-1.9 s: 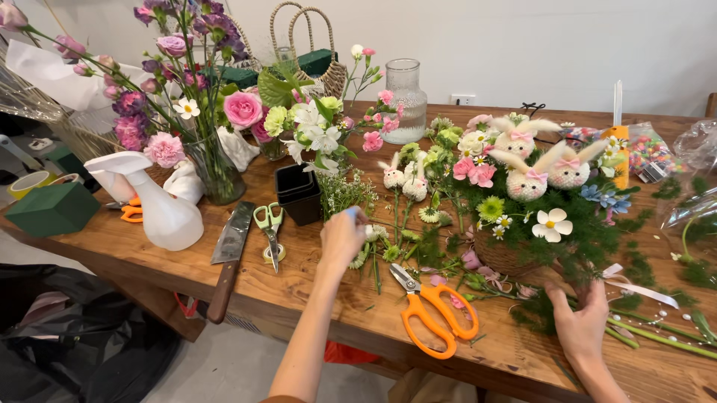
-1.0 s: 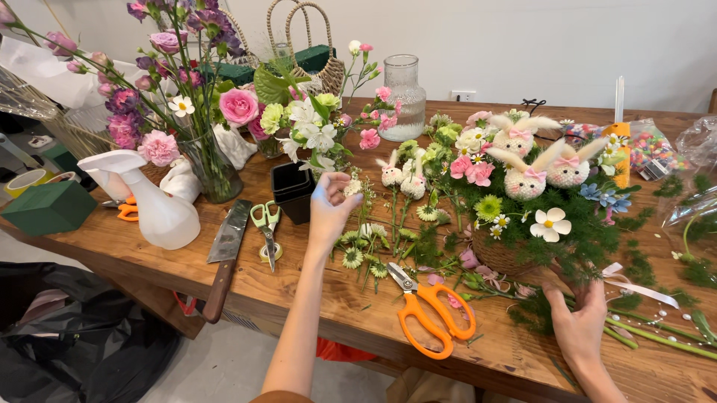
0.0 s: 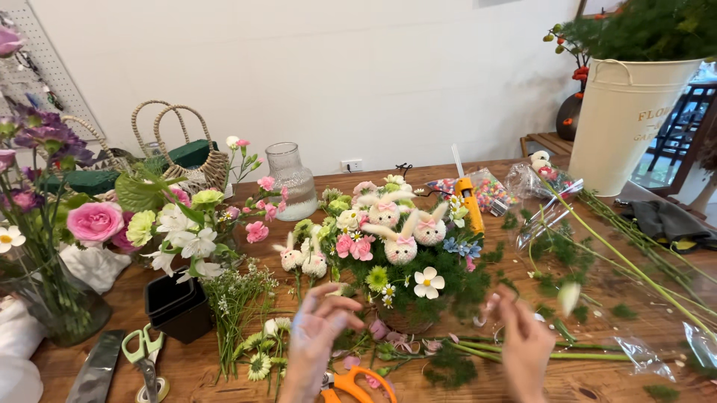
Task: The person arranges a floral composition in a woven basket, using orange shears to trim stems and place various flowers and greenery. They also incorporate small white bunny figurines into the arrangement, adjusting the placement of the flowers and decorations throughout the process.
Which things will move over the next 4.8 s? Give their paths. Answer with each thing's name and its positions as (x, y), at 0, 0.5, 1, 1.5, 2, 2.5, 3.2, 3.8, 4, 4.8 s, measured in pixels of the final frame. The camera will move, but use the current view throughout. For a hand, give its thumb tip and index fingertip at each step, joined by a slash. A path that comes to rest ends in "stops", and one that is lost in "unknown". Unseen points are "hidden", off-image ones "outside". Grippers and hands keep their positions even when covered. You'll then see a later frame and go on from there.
white chrysanthemum stem: (569, 297) (489, 214) (468, 217) (467, 224) (467, 223) (493, 217) (474, 222) stops
left hand: (350, 316)/(345, 291) (338, 307)/(335, 295) (344, 306)/(343, 297) stops
right hand: (505, 307)/(494, 300) (478, 254)/(477, 244) (464, 253)/(460, 237) (463, 254)/(460, 247) (468, 259)/(463, 242) (474, 251)/(472, 234) (473, 259)/(471, 259) (457, 251)/(450, 245) stops

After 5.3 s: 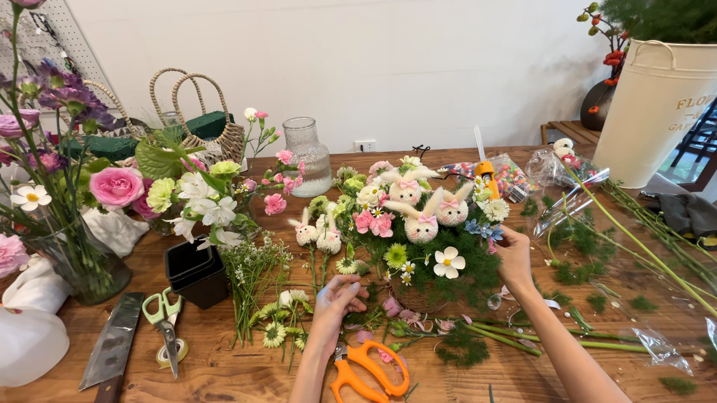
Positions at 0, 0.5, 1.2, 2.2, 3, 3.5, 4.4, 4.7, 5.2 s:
white chrysanthemum stem: (496, 209) (510, 209) (501, 206) (499, 215) (509, 223) (499, 216) (497, 217) (496, 208) (491, 203)
right hand: (485, 240)/(484, 244) (488, 231)/(479, 233) (475, 225)/(468, 219) (484, 235)/(483, 247) (481, 225)/(479, 235) (490, 238)/(473, 224) (489, 237)/(485, 245) (487, 236)/(477, 244) (485, 233)/(468, 236)

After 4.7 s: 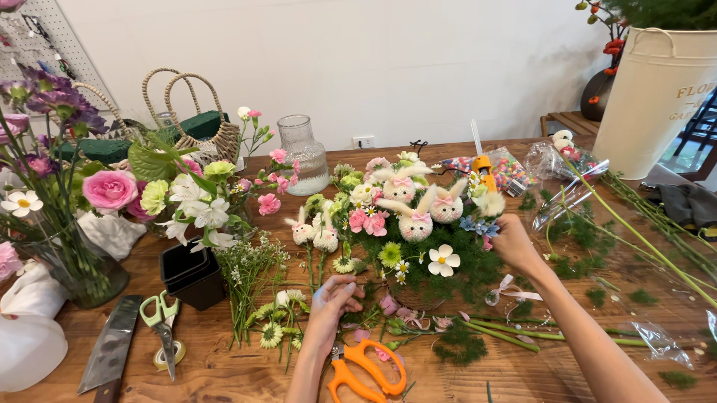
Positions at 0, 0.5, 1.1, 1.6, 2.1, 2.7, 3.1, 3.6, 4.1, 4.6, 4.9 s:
left hand: (356, 289)/(357, 284) (356, 289)/(357, 284) (356, 289)/(357, 283) (356, 288)/(357, 284) (356, 289)/(357, 284) (356, 290)/(357, 285) (356, 288)/(357, 283) (332, 286)/(333, 279) (246, 321)/(247, 310) (270, 296)/(271, 285) (248, 308)/(245, 290)
right hand: (483, 232)/(474, 239) (481, 229)/(464, 232) (485, 239)/(483, 246) (486, 238)/(485, 247) (484, 239)/(487, 244) (483, 237)/(485, 244) (485, 238)/(485, 247) (503, 227)/(500, 227) (480, 355)/(467, 343) outside/(351, 361) (349, 398)/(357, 357)

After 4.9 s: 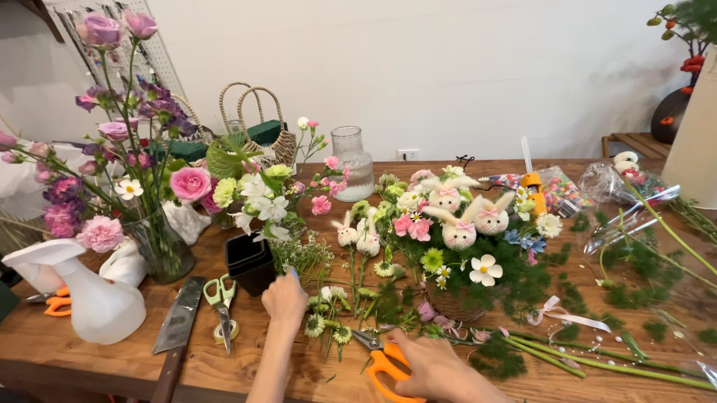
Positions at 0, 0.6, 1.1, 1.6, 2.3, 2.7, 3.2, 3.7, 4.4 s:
orange-handled floral shears: (389, 366) (416, 337) (421, 344) (422, 351) (422, 359) (422, 355) (429, 358) (449, 365) outside
small white daisy sprig: hidden hidden hidden hidden hidden hidden hidden (367, 302) (391, 303)
left hand: (294, 294)/(292, 277) (281, 293)/(287, 283) (327, 274)/(325, 262) (321, 283)/(313, 268) (281, 271)/(287, 243) (300, 277)/(304, 267) (328, 242)/(332, 253) (362, 298)/(359, 276) (375, 340)/(375, 333)
right hand: (381, 383)/(391, 350) (408, 365)/(399, 331) (414, 373)/(407, 337) (415, 378)/(407, 342) (413, 387)/(406, 351) (414, 384)/(407, 351) (420, 385)/(411, 350) (437, 390)/(432, 354) outside/(459, 387)

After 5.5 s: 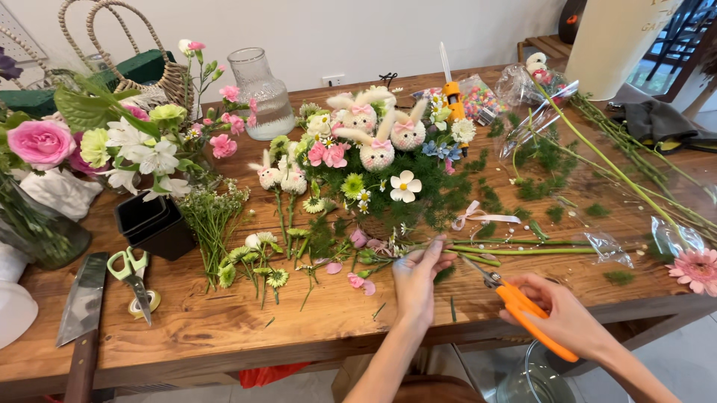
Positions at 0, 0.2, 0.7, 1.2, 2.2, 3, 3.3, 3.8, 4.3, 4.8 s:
orange-handled floral shears: (523, 310) (517, 307) (516, 304) (515, 302) (520, 287) (534, 274) stops
small white daisy sprig: (393, 249) (397, 251) (400, 255) (399, 253) (395, 251) (521, 230) (530, 230) (548, 212) (543, 222) (544, 201)
left hand: (443, 249)/(449, 248) (442, 251)/(447, 248) (443, 255)/(447, 252) (443, 253)/(447, 252) (443, 276)/(448, 272) (485, 261)/(498, 271) (481, 260)/(498, 268) (471, 276)/(484, 289) (505, 252)/(499, 236) (492, 246)/(494, 233)
right hand: (502, 322)/(503, 293) (496, 317)/(498, 292) (496, 316)/(498, 293) (495, 311)/(491, 294) (515, 297)/(521, 273) (486, 266)/(476, 261) (493, 261)/(487, 258) (513, 241)/(501, 252) (505, 251)/(502, 244) (506, 230)/(500, 222)

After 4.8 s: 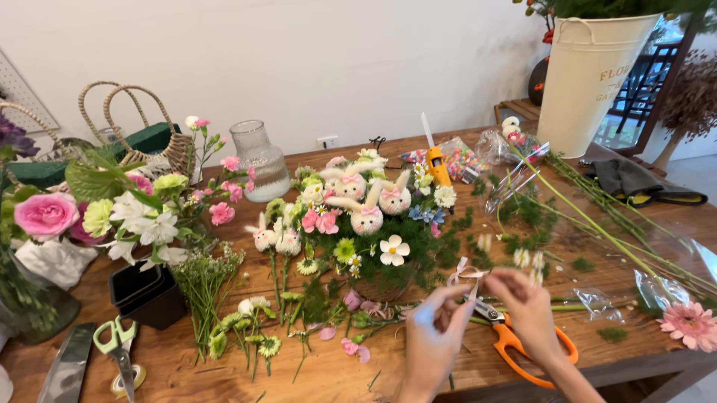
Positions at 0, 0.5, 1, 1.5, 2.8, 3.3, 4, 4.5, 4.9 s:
small white daisy sprig: (521, 259) (481, 186) (452, 200) (448, 204) (447, 206) (440, 208) hidden hidden hidden
left hand: (474, 307)/(475, 293) (387, 337)/(390, 328) (386, 337)/(391, 336) stops
right hand: (489, 288)/(484, 279) (447, 202)/(448, 189) (429, 223)/(445, 238) (432, 223)/(431, 203) (429, 220)/(424, 217) (433, 224)/(424, 226) (436, 222)/(424, 221) (434, 222)/(434, 229) (430, 223)/(432, 230)

